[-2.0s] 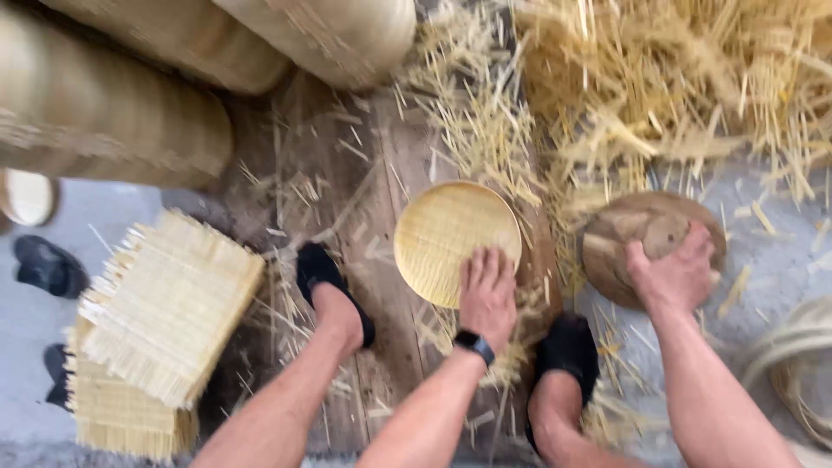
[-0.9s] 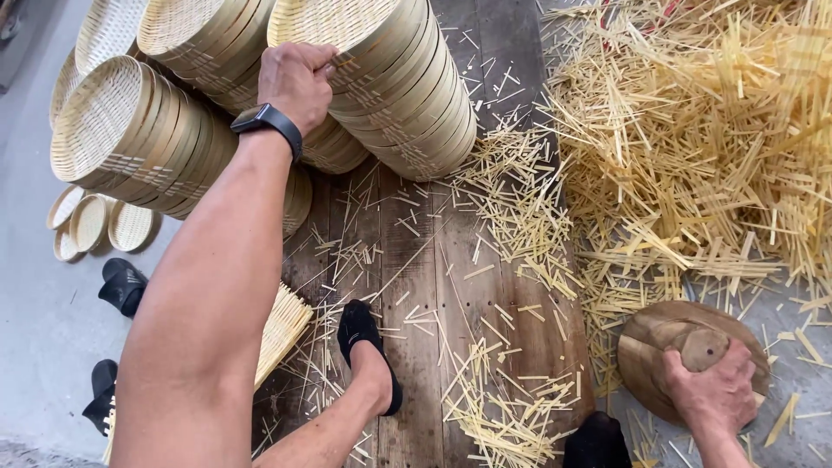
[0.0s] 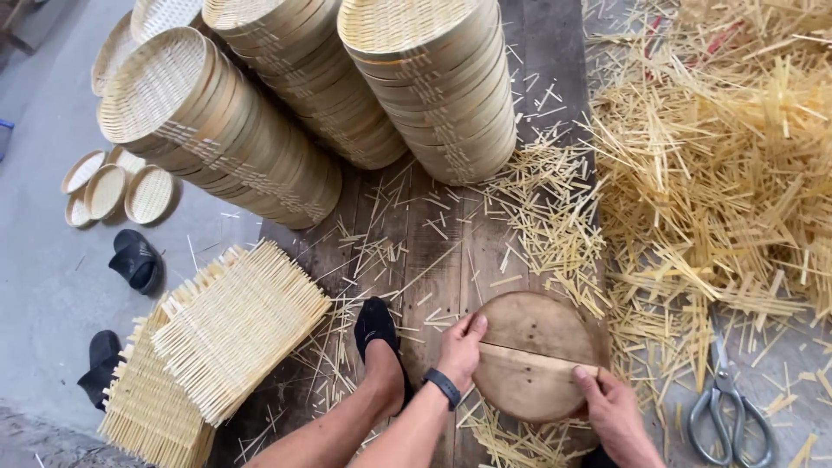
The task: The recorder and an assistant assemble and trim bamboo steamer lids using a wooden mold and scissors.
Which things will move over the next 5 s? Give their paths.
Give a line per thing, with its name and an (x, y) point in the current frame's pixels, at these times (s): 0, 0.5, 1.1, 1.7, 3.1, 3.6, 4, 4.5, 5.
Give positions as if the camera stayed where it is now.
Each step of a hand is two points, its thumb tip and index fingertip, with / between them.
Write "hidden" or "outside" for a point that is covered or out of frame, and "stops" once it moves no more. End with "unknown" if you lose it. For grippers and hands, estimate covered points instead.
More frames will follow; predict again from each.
square woven bamboo mat: (242, 329) (243, 320) (282, 307) (275, 308) (513, 347) (519, 335) (519, 353) (519, 340) (519, 340)
thin bamboo hoop: hidden hidden hidden hidden hidden outside outside outside (575, 460)
left hand: (481, 316)/(484, 309) (288, 346)/(262, 314) (341, 329)/(322, 319) (307, 308)/(305, 292) (480, 396)/(513, 346) (500, 406)/(530, 354) (533, 395)/(535, 336) (527, 337)/(545, 373) (516, 313)/(528, 356)
right hand: (586, 368)/(575, 377) (576, 414)/(582, 401) (566, 427)/(574, 424) (566, 422)/(571, 414) (569, 372)/(576, 357) outside outside (570, 397)/(565, 378) (559, 352)/(561, 340)

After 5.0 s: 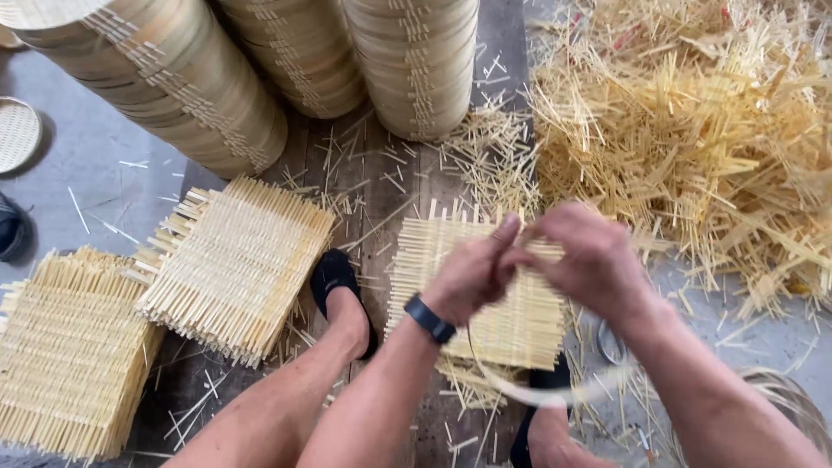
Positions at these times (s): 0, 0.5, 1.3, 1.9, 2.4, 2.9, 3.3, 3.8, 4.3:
square woven bamboo mat: (478, 291) (478, 291) (478, 291) (478, 291) (478, 291) (478, 291) (478, 291) (492, 214) (484, 228)
thin bamboo hoop: (553, 325) (508, 242) (474, 251) (462, 263) (465, 266) (466, 262) (468, 267) (489, 253) (475, 277)
left hand: (493, 212)/(504, 250) (427, 193)/(431, 216) (414, 201)/(423, 219) (408, 260)/(403, 248) (411, 264)/(403, 255) (411, 266)/(405, 259) (414, 262)/(405, 256) (482, 197)/(481, 195) (472, 220)/(462, 233)
right hand: (535, 238)/(537, 227) (608, 202)/(592, 235) (542, 240)/(537, 242) (519, 263)/(525, 258) (521, 264)/(528, 259) (520, 262)/(527, 257) (521, 264)/(528, 258) (447, 305)/(448, 262) (488, 224)/(487, 228)

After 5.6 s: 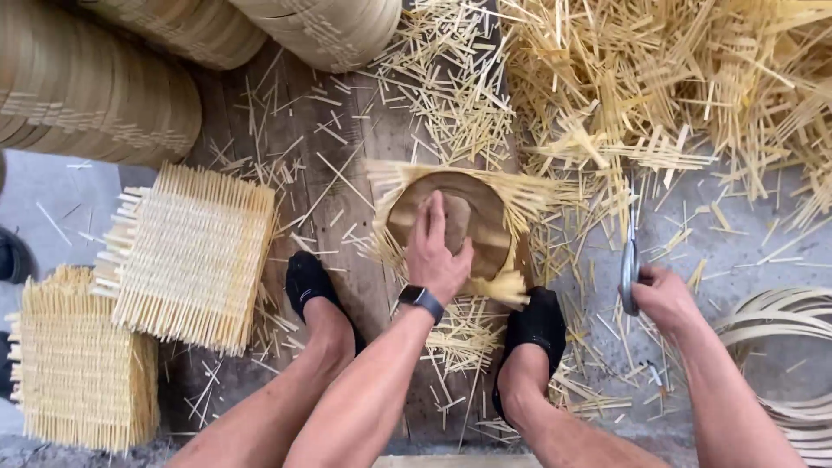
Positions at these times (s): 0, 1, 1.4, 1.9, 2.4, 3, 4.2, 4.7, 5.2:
round wooden mold: (450, 225) (445, 239) (450, 243) (454, 249) (457, 250) (449, 241) (443, 250) (441, 256) (454, 262)
square woven bamboo mat: (455, 227) (446, 242) (450, 250) (455, 258) (452, 258) (438, 246) (436, 245) (439, 250) (454, 257)
gray metal scissors: (630, 257) (557, 264) (547, 230) (538, 220) (534, 220) (545, 217) (542, 223) (532, 226) (526, 224)
left hand: (464, 242)/(433, 192) (442, 266)/(459, 216) (437, 272)/(468, 223) (434, 276)/(479, 238) (479, 278)/(435, 211) (464, 278)/(430, 208) (433, 279)/(448, 223) (466, 295)/(467, 250) (483, 288)/(474, 234)
right hand: (618, 291)/(627, 277) (539, 276)/(573, 270) (567, 239)/(584, 235) (547, 229)/(569, 219) (547, 232)/(571, 217) (569, 228)/(583, 222) (556, 230)/(576, 224) (540, 237)/(567, 219) (547, 236)/(568, 222)

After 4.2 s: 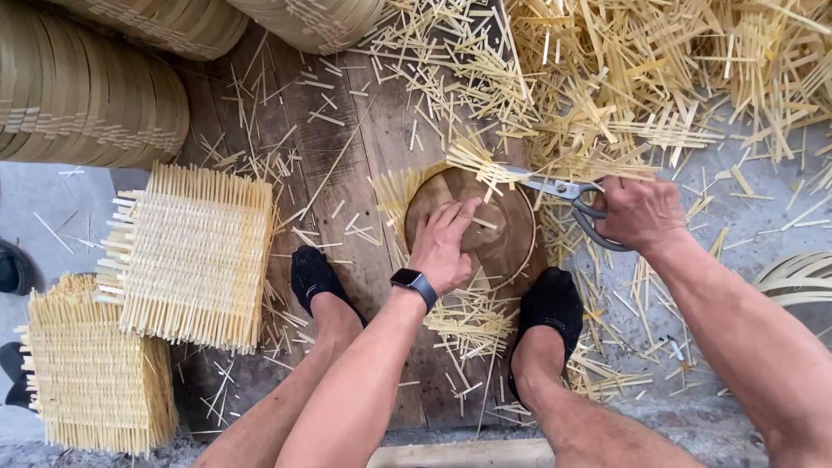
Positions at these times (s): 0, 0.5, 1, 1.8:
round wooden mold: (471, 226) (468, 232) (482, 238) (471, 237)
square woven bamboo mat: (463, 221) (466, 226) (483, 233) hidden
thin bamboo hoop: (471, 227) (468, 234) (482, 239) (471, 237)
gray metal scissors: (575, 194) (563, 197) (557, 195) (556, 203)
left hand: (461, 256)/(475, 197) (496, 271)/(496, 224) (514, 264)/(503, 207) (481, 265)/(489, 194)
right hand: (590, 201)/(612, 193) (572, 208)/(601, 189) (580, 207)/(604, 191) (570, 215)/(596, 194)

